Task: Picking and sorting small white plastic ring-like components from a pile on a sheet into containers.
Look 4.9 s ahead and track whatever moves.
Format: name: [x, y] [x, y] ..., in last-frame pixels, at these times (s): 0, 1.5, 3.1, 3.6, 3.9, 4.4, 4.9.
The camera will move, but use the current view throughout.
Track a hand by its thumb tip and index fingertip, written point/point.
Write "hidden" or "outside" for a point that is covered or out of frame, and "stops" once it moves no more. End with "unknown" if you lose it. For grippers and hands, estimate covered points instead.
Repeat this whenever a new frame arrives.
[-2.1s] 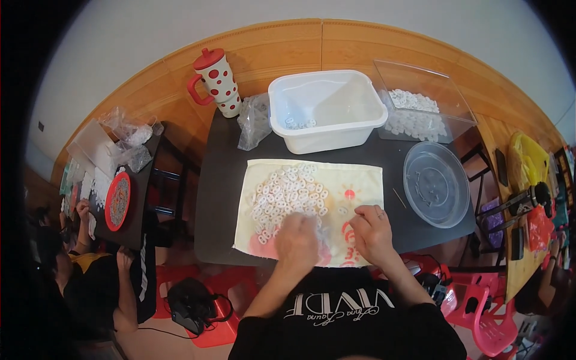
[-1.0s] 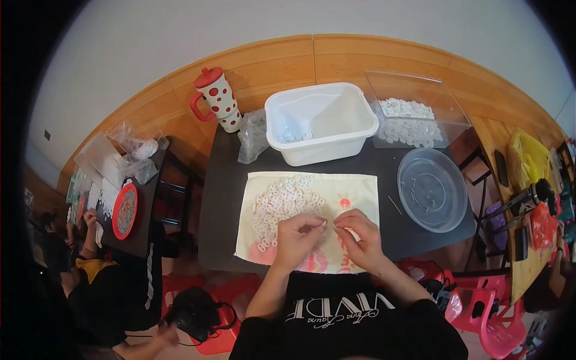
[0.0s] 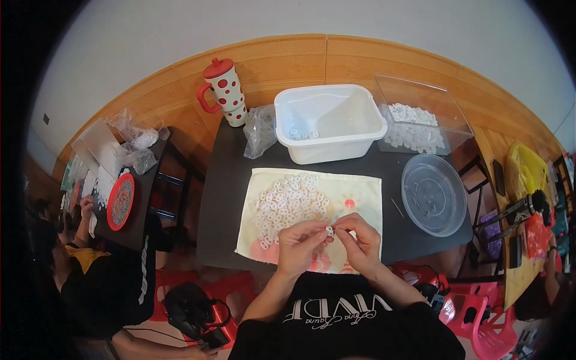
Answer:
small white plastic cap piece: hidden hidden [337, 226] [329, 232] [328, 234] [331, 235] [332, 234]

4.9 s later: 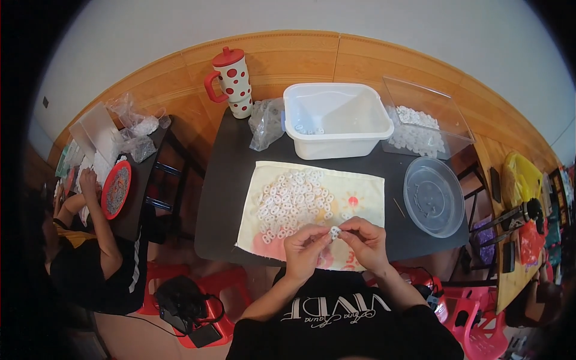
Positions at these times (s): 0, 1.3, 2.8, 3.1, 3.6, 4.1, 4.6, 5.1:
left hand: [328, 235]/[329, 228] [330, 239]/[330, 226] [324, 250]/[328, 246] [325, 248]/[332, 236] [320, 242]/[324, 233] [305, 231]/[306, 225] [309, 231]/[310, 224] [330, 229]/[331, 222]
right hand: [340, 235]/[339, 230] [342, 237]/[340, 234] [343, 253]/[336, 247] [353, 239]/[350, 239] [389, 166]/[386, 164] [332, 225]/[326, 219] [334, 224]/[333, 221] [336, 231]/[335, 224]

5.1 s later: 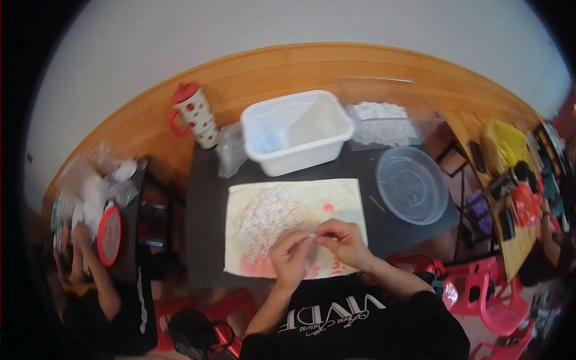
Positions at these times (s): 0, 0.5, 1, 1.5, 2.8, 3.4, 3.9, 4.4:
small white plastic ring piece: [312, 236] [296, 239] [299, 248] [316, 249] [317, 242] stops
left hand: [309, 240]/[308, 233] [294, 246]/[296, 240] [298, 252]/[299, 247] [310, 251]/[314, 247] [314, 247]/[316, 239] [316, 248]/[316, 238] [315, 247]/[314, 234] [314, 247]/[313, 234]
right hand: [316, 241]/[312, 234] [378, 209]/[378, 206] [354, 209]/[350, 205] [417, 193]/[413, 188] [401, 200]/[399, 196] [342, 223]/[338, 221] [344, 218]/[339, 215] [341, 224]/[338, 218]

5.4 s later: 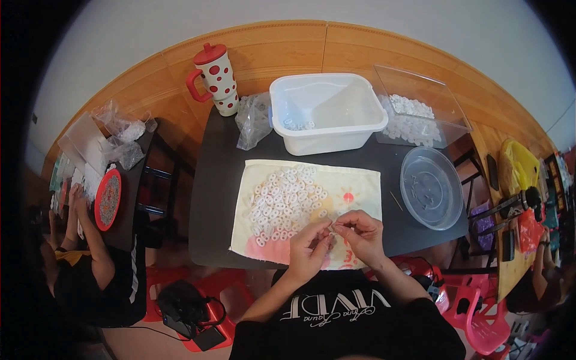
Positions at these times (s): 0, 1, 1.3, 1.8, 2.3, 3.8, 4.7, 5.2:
left hand: [328, 237]/[330, 223] [326, 238]/[329, 227] [326, 239]/[329, 225] [327, 240]/[328, 222] [327, 239]/[325, 222] [319, 233]/[316, 217] [322, 236]/[320, 217] [323, 236]/[321, 218]
right hand: [336, 229]/[338, 223] [335, 232]/[335, 230] [336, 232]/[335, 230] [337, 232]/[334, 226] [350, 221]/[347, 213] [350, 223]/[347, 218] [332, 227]/[325, 221] [334, 232]/[326, 224]

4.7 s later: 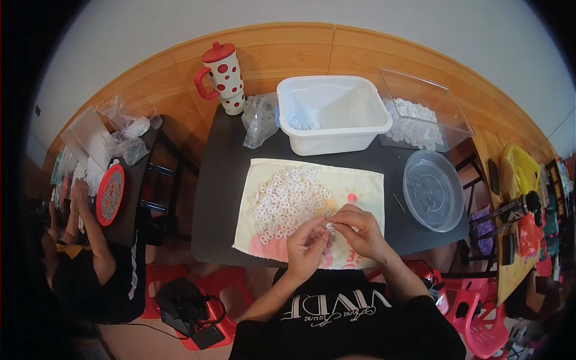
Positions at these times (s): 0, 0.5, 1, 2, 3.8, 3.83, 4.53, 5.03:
small white plastic ring piece: [329, 227] [331, 229] hidden hidden [326, 226] [326, 230] [312, 232] [323, 235]
left hand: [325, 236]/[324, 217] [326, 235]/[325, 218] [328, 237]/[332, 220] [319, 239]/[332, 214] [322, 236]/[323, 226] [319, 235]/[320, 225] [309, 238]/[308, 228] [317, 239]/[320, 232]
right hand: [335, 227]/[329, 220] [337, 232]/[329, 223] [339, 235]/[332, 231] [336, 245]/[329, 240] [333, 225]/[334, 220] [332, 230]/[333, 226] [347, 224]/[345, 218] [332, 225]/[329, 218]

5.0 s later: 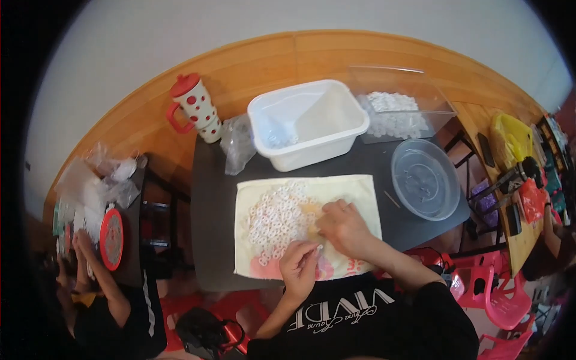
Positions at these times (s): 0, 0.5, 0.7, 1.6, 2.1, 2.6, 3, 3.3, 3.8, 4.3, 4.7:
small white plastic ring piece: [320, 247] [318, 251] [317, 250] [320, 247] [336, 244] [333, 244] [334, 245] [334, 245] [333, 244] [334, 246] [320, 242]
left hand: [314, 252]/[316, 245] [314, 255]/[316, 247] [311, 255]/[314, 247] [315, 253]/[316, 245] [331, 248]/[333, 235] [332, 249]/[328, 229] [333, 249]/[329, 230] [333, 248]/[329, 230] [333, 250]/[327, 230] [333, 249]/[327, 229] [318, 247]/[307, 229]
right hand: [327, 235]/[323, 229] [332, 244]/[331, 240] [358, 229]/[354, 224] [411, 191]/[407, 188] [357, 231]/[357, 231] [342, 241]/[339, 239] [342, 242]/[339, 240] [342, 242]/[339, 241] [338, 247]/[338, 242] [339, 245]/[332, 242] [346, 228]/[339, 221]

